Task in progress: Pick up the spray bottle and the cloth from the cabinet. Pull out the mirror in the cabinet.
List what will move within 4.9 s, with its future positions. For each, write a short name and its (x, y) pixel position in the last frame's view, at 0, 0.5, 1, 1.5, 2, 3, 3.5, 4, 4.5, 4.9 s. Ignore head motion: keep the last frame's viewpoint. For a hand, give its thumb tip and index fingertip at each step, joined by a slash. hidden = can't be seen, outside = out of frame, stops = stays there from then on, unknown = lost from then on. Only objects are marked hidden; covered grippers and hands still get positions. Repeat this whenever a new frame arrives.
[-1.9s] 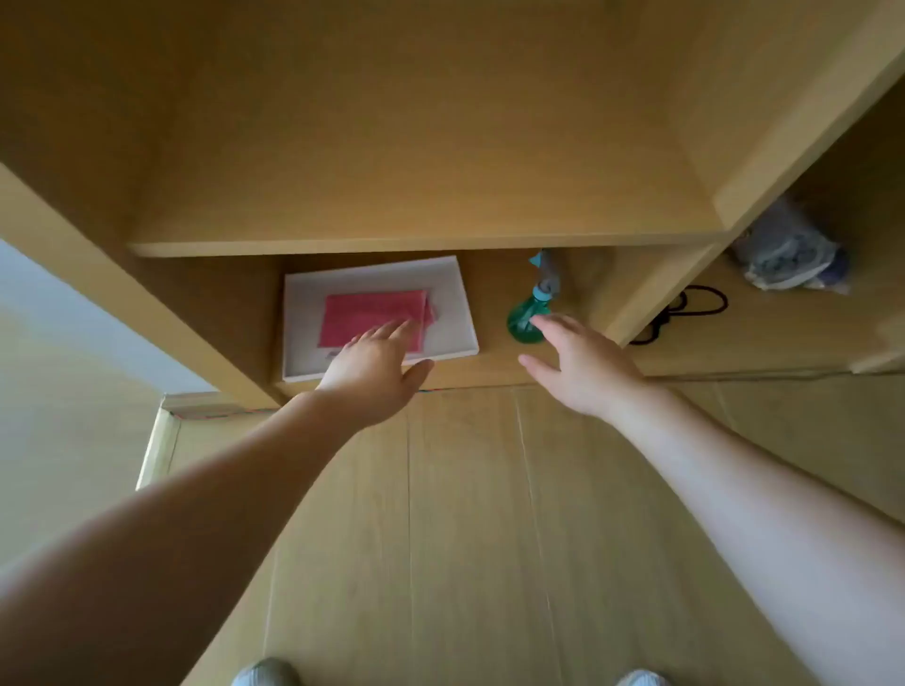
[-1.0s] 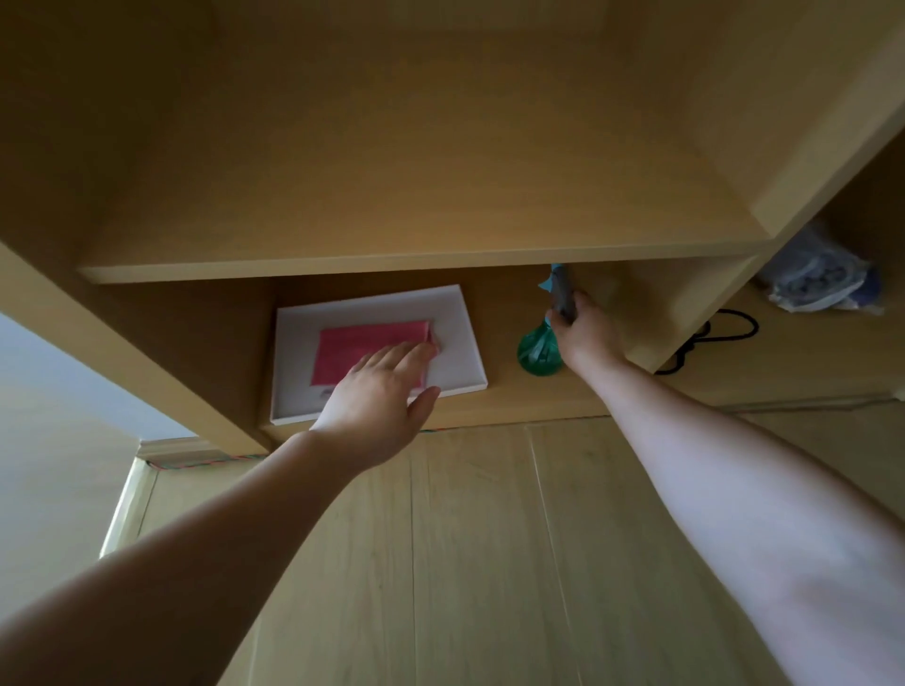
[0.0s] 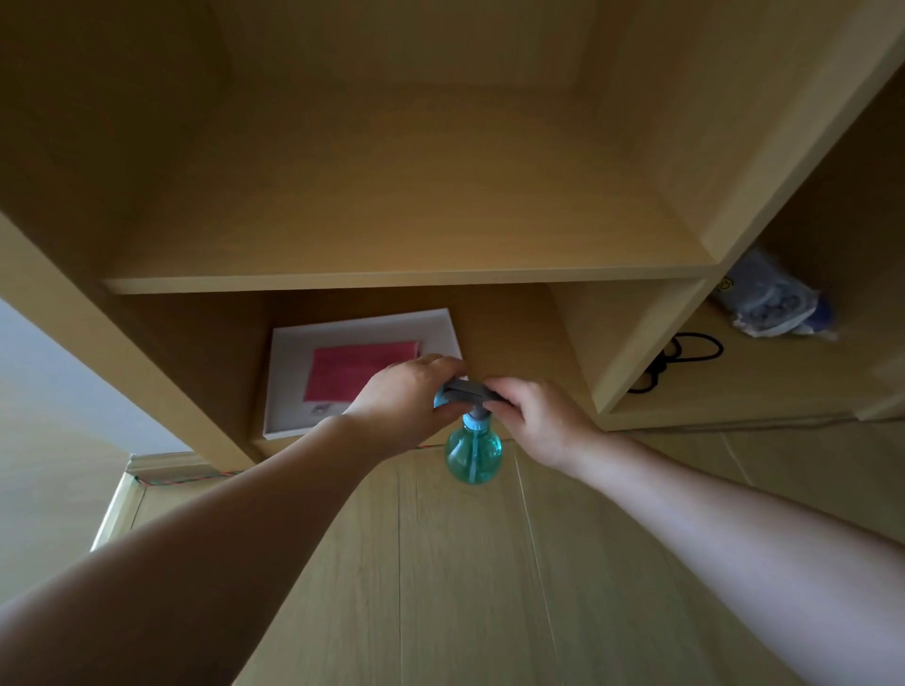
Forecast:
green spray bottle: (475, 436) (407, 431) (305, 452) (252, 483) (260, 478) (434, 368) hidden hidden hidden hidden
pink cloth: (356, 368) (356, 368) (356, 368) (356, 368) (355, 389) (477, 292) hidden hidden hidden hidden
left hand: (471, 399)/(464, 375) (404, 399)/(390, 395) (310, 417)/(297, 413) (258, 446)/(248, 444) (269, 446)/(263, 441) (438, 314)/(439, 295) unknown
right hand: (488, 401)/(475, 403) (424, 399)/(413, 397) (371, 387)/(381, 359) (352, 395)/(363, 361) (381, 374)/(367, 372) (463, 317)/(439, 274) unknown

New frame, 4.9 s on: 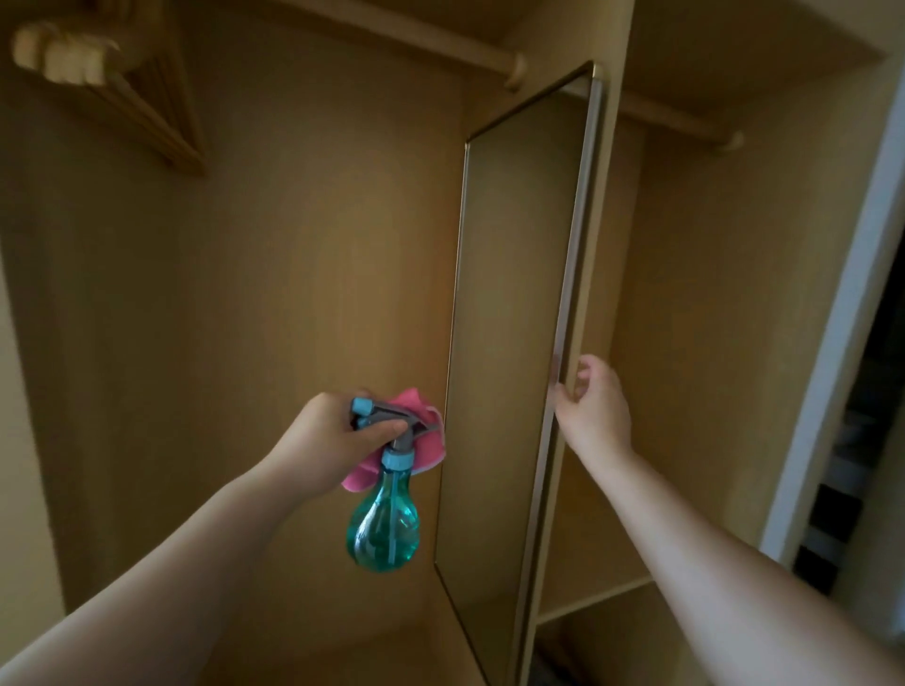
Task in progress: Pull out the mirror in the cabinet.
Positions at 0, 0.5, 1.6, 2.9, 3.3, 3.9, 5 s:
green spray bottle: (389, 502) (399, 505) (439, 520) (579, 541) (611, 539) (625, 532) (672, 557)
pink cloth: (413, 438) (421, 443) (469, 457) (595, 469) (618, 466) (627, 458) (547, 544)
tall framed mirror: (509, 368) (513, 366) (562, 383) (554, 374) (542, 371) (593, 389) (593, 389)
left hand: (399, 423)/(392, 427) (411, 425)/(405, 425) (456, 439)/(453, 428) (578, 457)/(572, 448) (602, 453)/(595, 447) (611, 444)/(603, 432) (578, 441)/(566, 457)
right hand: (554, 382)/(579, 352) (541, 386)/(541, 370) (664, 430)/(663, 410) (695, 398)/(684, 383) (676, 386)/(664, 375) (658, 463)/(661, 462) (621, 476)/(661, 492)

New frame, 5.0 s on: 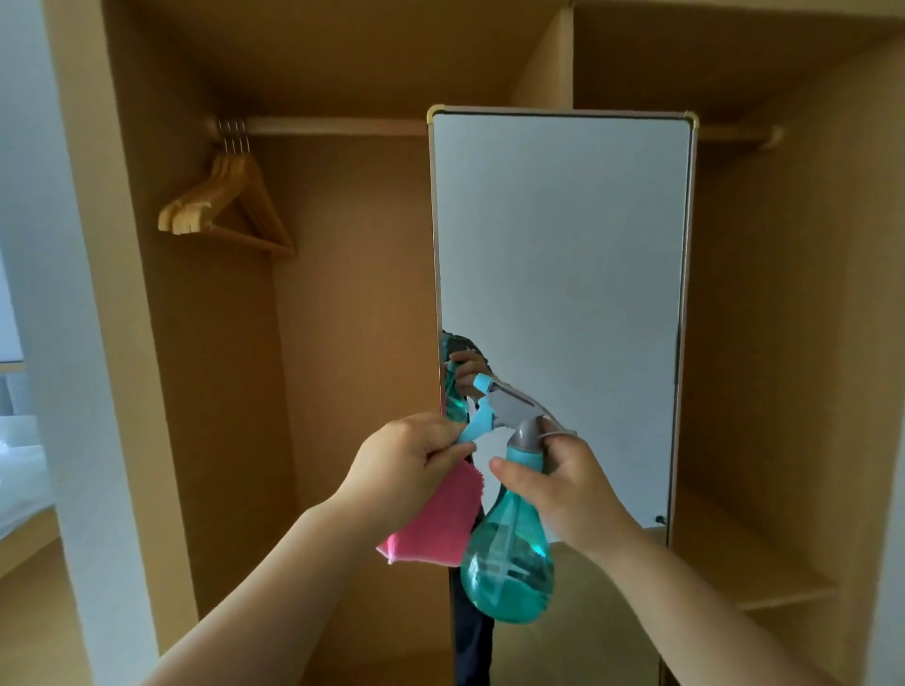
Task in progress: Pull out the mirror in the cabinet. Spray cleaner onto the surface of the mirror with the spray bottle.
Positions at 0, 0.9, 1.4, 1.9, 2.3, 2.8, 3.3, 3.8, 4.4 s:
green spray bottle: (513, 523) (651, 435) (604, 327) (653, 338) (699, 358) (732, 361) (762, 390) (771, 460) (762, 489)
pink cloth: (441, 515) (503, 422) (433, 357) (421, 376) (454, 392) (468, 412) (481, 453) (475, 503) (477, 499)
left hand: (471, 439)/(471, 453) (497, 392)/(504, 389) (428, 319)/(431, 313) (414, 340)/(419, 331) (446, 359)/(454, 355) (460, 377)/(463, 374) (468, 417)/(473, 418) (464, 469)/(470, 470) (465, 467)/(473, 465)
right hand: (489, 464)/(501, 473) (609, 373)/(597, 342) (575, 262)/(567, 259) (625, 272)/(614, 261) (660, 292)/(651, 282) (707, 293)/(708, 292) (734, 313)/(727, 301) (734, 383)/(734, 365) (727, 411)/(722, 413)

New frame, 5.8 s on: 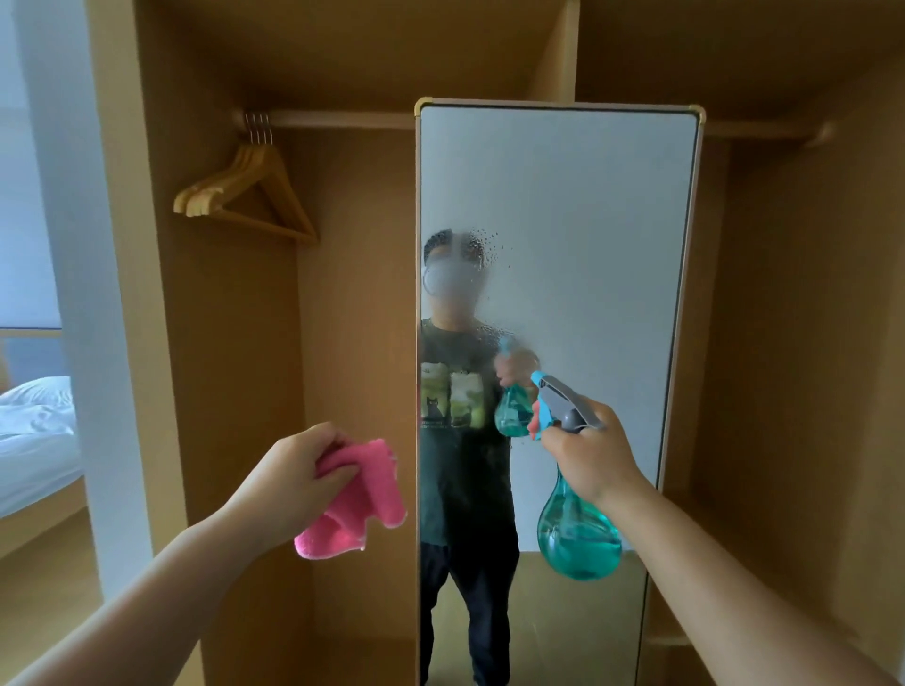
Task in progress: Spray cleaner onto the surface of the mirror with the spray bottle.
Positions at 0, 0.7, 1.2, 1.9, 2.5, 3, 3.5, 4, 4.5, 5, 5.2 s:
green spray bottle: (575, 509) (543, 592) (535, 633) (607, 650) (664, 668) outside outside outside outside outside outside
pink cloth: (356, 498) (348, 548) (359, 575) (406, 576) (440, 579) (466, 588) (472, 635) (458, 669) (434, 679) (393, 683) outside
left hand: (348, 464)/(356, 459) (342, 514)/(348, 509) (354, 538)/(356, 537) (403, 539)/(404, 538) (437, 539)/(442, 536) (464, 550)/(468, 550) (469, 595)/(475, 597) (455, 630)/(463, 628) (430, 640)/(439, 639) (391, 644)/(398, 641) (377, 651)/(386, 647)
right hand: (547, 429)/(540, 431) (520, 520)/(519, 513) (505, 549)/(496, 534) (578, 554)/(576, 545) (636, 569)/(635, 540) (670, 591)/(668, 592) (678, 670)/(661, 634) outside/(648, 658) outside/(611, 654) (571, 683)/outside outside/(539, 660)

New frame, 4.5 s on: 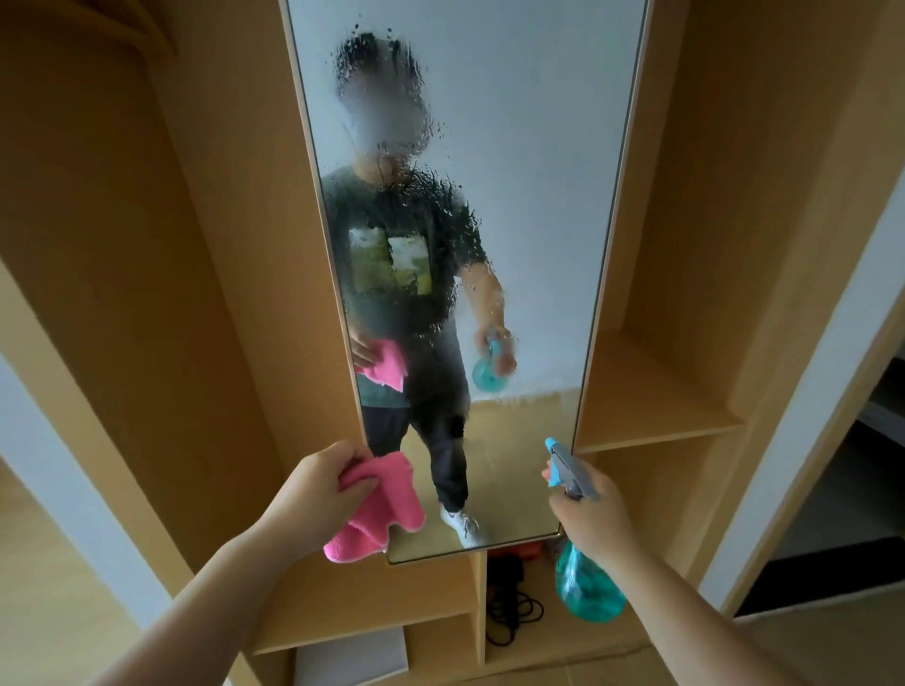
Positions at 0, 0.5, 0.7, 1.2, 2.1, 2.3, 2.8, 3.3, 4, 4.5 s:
green spray bottle: (585, 563) (543, 562) (526, 560) (499, 588) (487, 649) (494, 660) (535, 654) (575, 651) (621, 650) (625, 663)
pink cloth: (378, 506) (338, 516) (328, 522) (303, 552) (317, 588) (326, 594) (353, 583) (399, 572) (442, 567) (445, 591)
left hand: (372, 476)/(379, 474) (332, 486)/(338, 482) (319, 493)/(327, 488) (295, 520)/(301, 518) (311, 563)/(318, 560) (320, 569)/(326, 565) (343, 559)/(352, 555) (390, 543)/(396, 541) (434, 540)/(440, 539) (432, 565)/(442, 564)
right hand: (557, 497)/(545, 462) (509, 489)/(512, 494) (495, 501)/(479, 476) (460, 516)/(459, 522) (458, 583)/(444, 562) (461, 593)/(450, 580) (503, 588)/(491, 553) (539, 582)/(533, 564) (592, 572)/(584, 549) (595, 591)/(590, 567)

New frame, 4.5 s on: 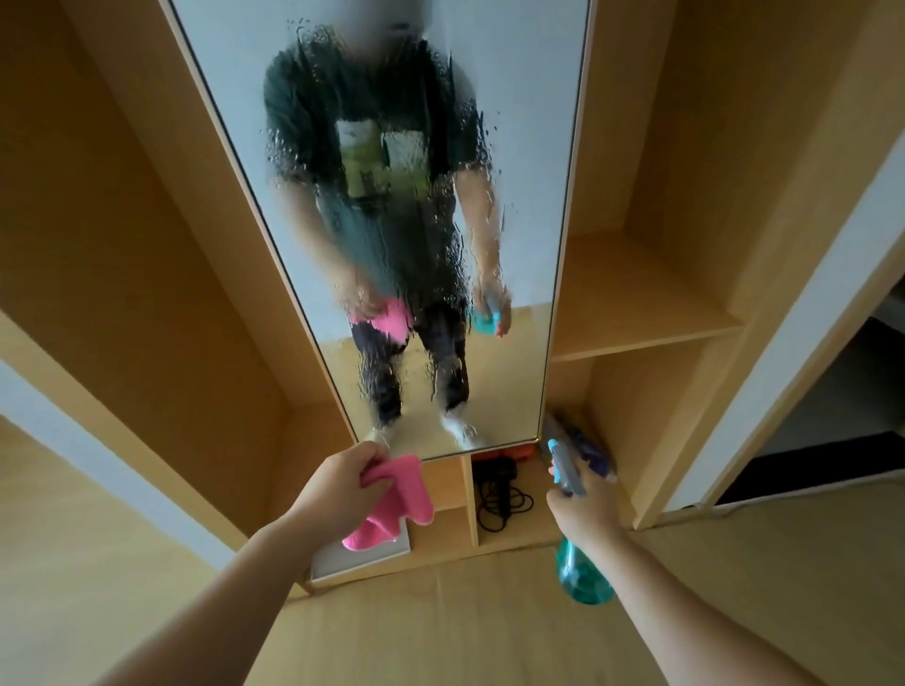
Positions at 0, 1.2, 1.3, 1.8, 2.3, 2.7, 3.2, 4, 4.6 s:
green spray bottle: (578, 559) (489, 567) (478, 570) (482, 548) (599, 479) (625, 414) (671, 324) (739, 207) (672, 227)
pink cloth: (394, 501) (323, 548) (310, 553) (333, 528) (452, 454) (498, 421) (572, 390) (662, 309) (641, 308)
left hand: (383, 477)/(391, 476) (309, 529)/(315, 527) (296, 536)/(303, 531) (318, 511)/(324, 508) (441, 436)/(449, 435) (491, 400)/(498, 397) (565, 372)/(575, 370) (652, 299)/(657, 292) (628, 299)/(634, 290)
right hand: (556, 495)/(552, 474) (464, 516)/(447, 491) (455, 516)/(440, 501) (463, 495)/(444, 463) (562, 426)/(559, 414) (612, 371)/(617, 362) (669, 288)/(688, 241) (685, 217)/(684, 189) (639, 229)/(633, 219)

